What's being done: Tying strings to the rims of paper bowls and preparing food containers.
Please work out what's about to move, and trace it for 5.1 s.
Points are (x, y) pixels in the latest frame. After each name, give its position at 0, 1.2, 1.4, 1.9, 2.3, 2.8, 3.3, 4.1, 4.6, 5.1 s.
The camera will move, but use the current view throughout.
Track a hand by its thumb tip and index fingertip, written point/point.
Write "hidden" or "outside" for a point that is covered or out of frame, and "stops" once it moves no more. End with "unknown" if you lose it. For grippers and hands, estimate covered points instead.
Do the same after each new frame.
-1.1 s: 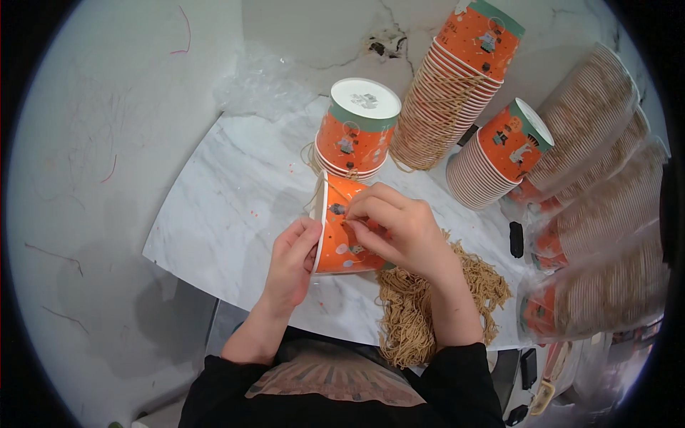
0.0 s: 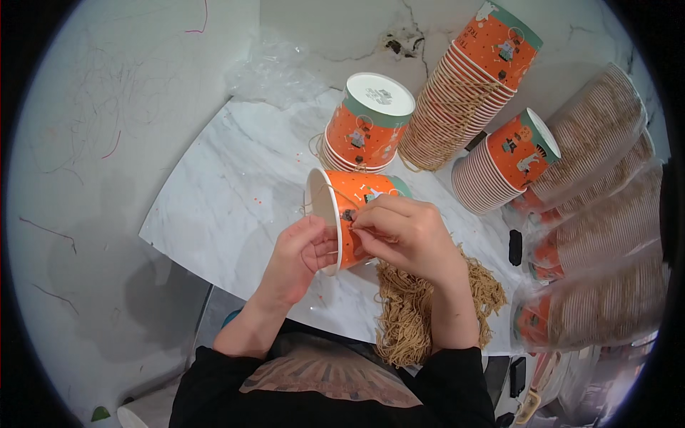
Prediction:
orange paper bucket: (353, 217) (351, 225) (351, 236) (393, 281) (392, 269) (383, 266) (367, 280) (364, 272) (362, 266) (361, 267)
tan twine string: (321, 193) (344, 206) (349, 209) (371, 271) (359, 253) (363, 237) (318, 249) (322, 255) (323, 246) (318, 246)
left hand: (319, 217)/(338, 217) (333, 233)/(329, 227) (339, 230)/(339, 225) (389, 200)/(391, 185) (387, 200)/(385, 206) (353, 139)/(352, 156) (345, 206)/(346, 202) (350, 202)/(348, 201) (356, 191)/(356, 186) (351, 201)/(358, 193)
right hand: (366, 234)/(365, 224) (385, 227)/(380, 215) (385, 230)/(379, 218) (397, 223)/(399, 208) (401, 214)/(401, 204) (387, 208)/(385, 198) (360, 227)/(355, 217) (376, 202)/(376, 199) (369, 196)/(371, 190) (365, 199)/(367, 187)

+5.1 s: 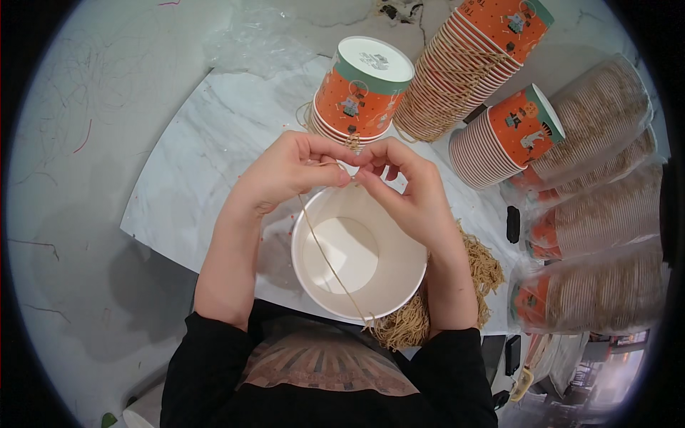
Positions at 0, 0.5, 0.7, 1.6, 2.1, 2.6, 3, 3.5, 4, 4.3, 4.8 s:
orange paper bucket: (360, 250) (359, 262) (354, 259) (354, 255) (354, 257) (354, 257) (354, 257) (353, 253) (364, 246) (373, 241) (371, 242)
tan twine string: (311, 228) (312, 238) (307, 237) (314, 227) (315, 229) (313, 228) (312, 231) (308, 231) (313, 229) (330, 223) (331, 219)
left hand: (348, 177)/(355, 168) (339, 180)/(345, 184) (343, 174)/(346, 175) (351, 169)/(349, 170) (352, 172)/(348, 179) (347, 178)/(346, 179) (350, 173)/(355, 173) (346, 169)/(349, 168) (362, 163)/(361, 160) (367, 155)/(366, 152) (369, 159)/(368, 153)
right hand: (363, 175)/(365, 161) (366, 189)/(368, 178) (357, 195)/(369, 180) (362, 185)/(369, 179) (360, 186)/(368, 180) (363, 186)/(369, 180) (363, 190)/(365, 181) (363, 184)/(367, 178) (371, 176)/(378, 169) (380, 162)/(386, 155) (380, 160)/(383, 155)

